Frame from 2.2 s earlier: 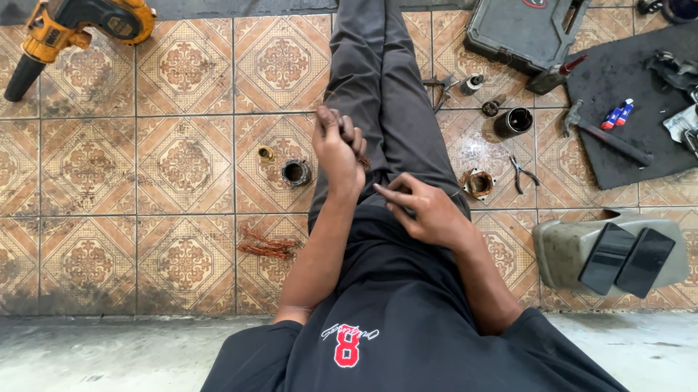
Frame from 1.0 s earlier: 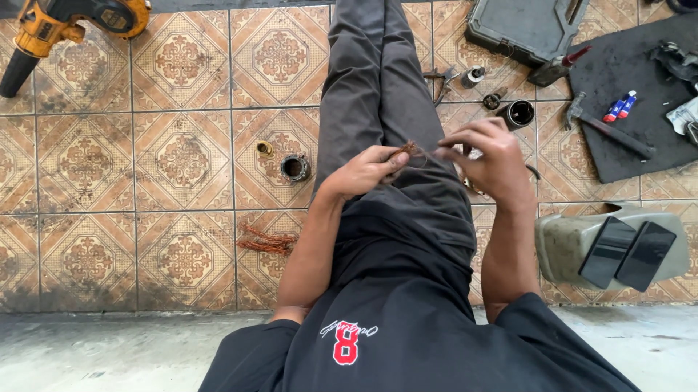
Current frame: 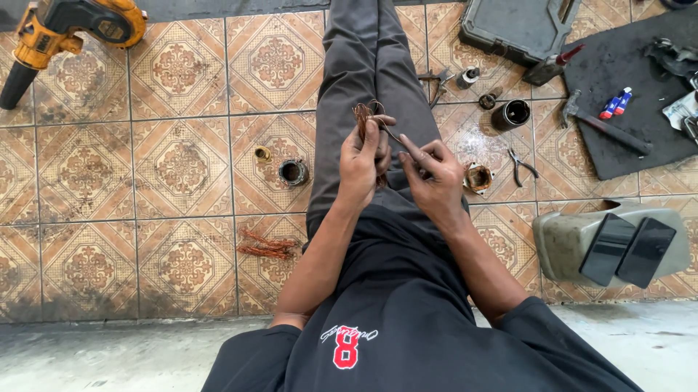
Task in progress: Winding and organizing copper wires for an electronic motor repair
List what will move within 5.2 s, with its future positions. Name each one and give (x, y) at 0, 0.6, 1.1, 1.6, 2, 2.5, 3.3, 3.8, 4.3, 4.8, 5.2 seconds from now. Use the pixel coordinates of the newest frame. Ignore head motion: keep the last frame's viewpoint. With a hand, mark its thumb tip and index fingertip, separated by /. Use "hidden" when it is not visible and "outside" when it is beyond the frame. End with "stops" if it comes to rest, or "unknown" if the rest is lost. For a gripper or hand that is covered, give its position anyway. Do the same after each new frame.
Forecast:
copper wire bundle: (371, 139) (361, 137) (375, 138) (394, 137) (410, 145) (364, 137) (350, 147) (319, 143) (355, 145) (398, 162) (405, 173)
left hand: (369, 120)/(395, 121) (371, 121)/(386, 121) (396, 129)/(398, 124) (412, 132)/(417, 136) (427, 143)/(426, 143) (363, 109)/(372, 131) (347, 106)/(349, 135) (278, 117)/(301, 136) (334, 109)/(372, 142) (402, 143)/(417, 165) (405, 152)/(399, 187)
right hand: (402, 152)/(403, 137) (391, 170)/(386, 156) (403, 158)/(397, 150) (402, 155)/(407, 145) (417, 149)/(438, 156) (392, 168)/(390, 159) (390, 203)/(383, 204) (414, 189)/(407, 178) (395, 192)/(388, 189) (405, 156)/(410, 149) (412, 148)/(436, 145)

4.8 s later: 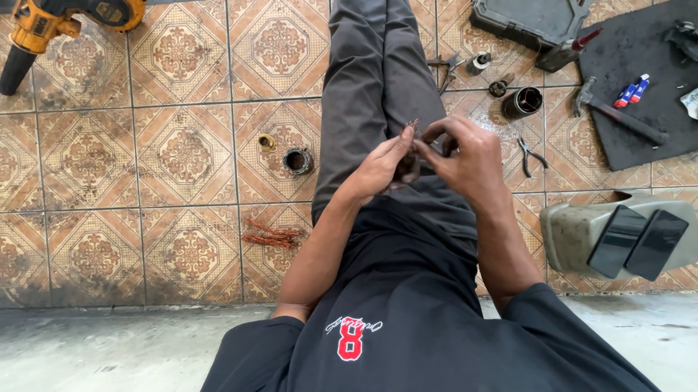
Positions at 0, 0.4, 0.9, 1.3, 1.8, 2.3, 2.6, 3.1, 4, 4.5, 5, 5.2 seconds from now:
copper wire bundle: (408, 150) (415, 162) (392, 141) (369, 133) (341, 133) (331, 128) (325, 123) (405, 133) (282, 154) (352, 163) (379, 170) (375, 146)
left hand: (413, 130)/(428, 154) (416, 140)/(409, 177) (388, 120)/(399, 162) (346, 106)/(396, 125) (298, 118)/(335, 117) (279, 107)/(318, 116) (280, 104)/(325, 113) (417, 109)/(418, 146) (277, 119)/(300, 137) (362, 155)/(360, 182) (387, 150)/(384, 177) (369, 116)/(378, 144)
right hand: (415, 144)/(421, 138) (423, 136)/(448, 133) (424, 138)/(416, 136) (403, 158)/(395, 149) (396, 160)/(390, 154) (399, 173)/(385, 163) (400, 196)/(388, 186) (397, 179)/(398, 171) (528, 136)/(531, 137) outside/(677, 33) unknown

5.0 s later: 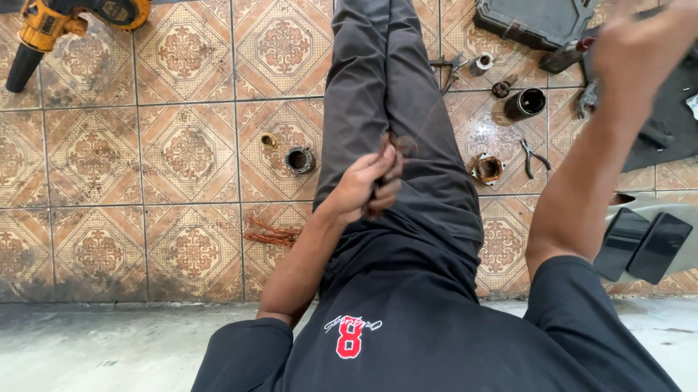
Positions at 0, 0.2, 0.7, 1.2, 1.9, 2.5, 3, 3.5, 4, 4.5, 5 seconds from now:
copper wire bundle: (382, 169) (378, 145) (389, 138) (372, 144) (370, 126) (420, 129) (396, 140) (403, 156) (396, 127) (386, 121) (347, 118)
left hand: (391, 149)/(387, 177) (373, 115)/(381, 144) (375, 109)/(392, 130) (330, 105)/(357, 137) (321, 81)/(358, 114) (409, 86)/(428, 83) (389, 134)/(401, 169) (396, 151)/(398, 188) (404, 127)/(414, 136) (377, 112)/(408, 119) (314, 91)/(343, 112)

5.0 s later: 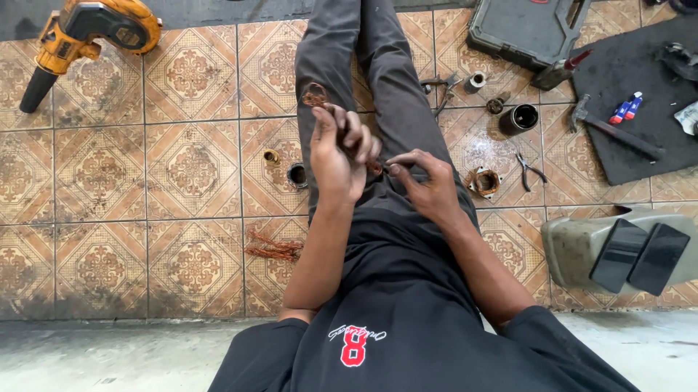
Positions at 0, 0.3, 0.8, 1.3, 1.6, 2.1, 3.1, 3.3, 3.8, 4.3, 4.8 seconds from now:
copper wire bundle: (344, 133) (322, 142) (391, 145) (406, 181) (409, 175) (392, 156) (386, 139) (383, 138) (332, 146) (343, 139) (337, 150)
left hand: (312, 109)/(340, 127) (278, 122)/(306, 130) (389, 127)/(398, 150) (404, 161)/(405, 196) (404, 158)/(414, 188) (386, 145)/(409, 163) (377, 134)/(404, 123) (373, 129)/(390, 143) (289, 119)/(309, 123) (320, 106)/(338, 115) (297, 120)/(317, 126)
right hand: (388, 166)/(387, 162) (385, 191)/(383, 188) (398, 190)/(401, 186) (432, 147)/(442, 144) (438, 136)/(448, 133) (444, 145)/(428, 124) (401, 162)/(389, 141) (394, 168)/(380, 152) (392, 185)/(386, 179) (391, 200)/(388, 200) (395, 190)/(386, 182)

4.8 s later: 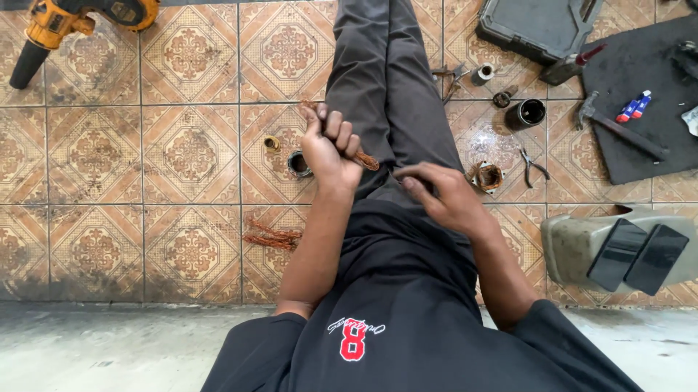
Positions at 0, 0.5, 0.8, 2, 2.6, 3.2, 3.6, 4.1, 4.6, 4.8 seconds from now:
copper wire bundle: (342, 139) (350, 134) (377, 132) (411, 166) (367, 129) (363, 129) (370, 125) (375, 126) (384, 131) (387, 132)
left hand: (301, 107)/(322, 114) (321, 106)/(342, 113) (376, 108)/(386, 122) (414, 153)/(403, 179) (346, 102)/(371, 114) (321, 99)/(347, 101) (337, 89)/(372, 96) (354, 97)/(380, 118) (376, 111)/(392, 132) (385, 113)/(398, 132)
right hand: (401, 183)/(393, 175) (390, 206)/(378, 193) (383, 212)/(374, 196) (444, 124)/(450, 119) (413, 157)/(402, 146) (397, 164)/(390, 155) (401, 161)/(393, 152) (399, 168)/(395, 150) (387, 166)/(394, 143) (389, 162)/(395, 143)

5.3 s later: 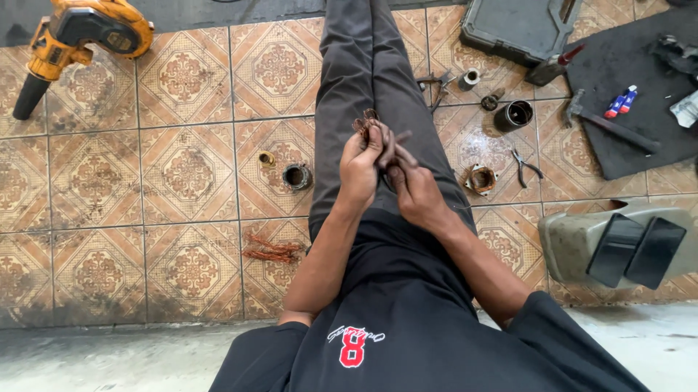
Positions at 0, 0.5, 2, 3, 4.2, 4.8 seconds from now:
copper wire bundle: (376, 142) (374, 145) (285, 107) (379, 152) (344, 151) (281, 142)
left hand: (375, 121)/(391, 141) (337, 115)/(368, 141) (259, 92)/(295, 110) (382, 154)/(369, 186) (344, 158)/(339, 185) (298, 131)/(310, 159)
right hand: (396, 160)/(390, 171) (391, 172)/(391, 196) (390, 211)/(381, 204) (446, 184)/(450, 189) (446, 131)/(456, 133) (466, 120)/(471, 124)

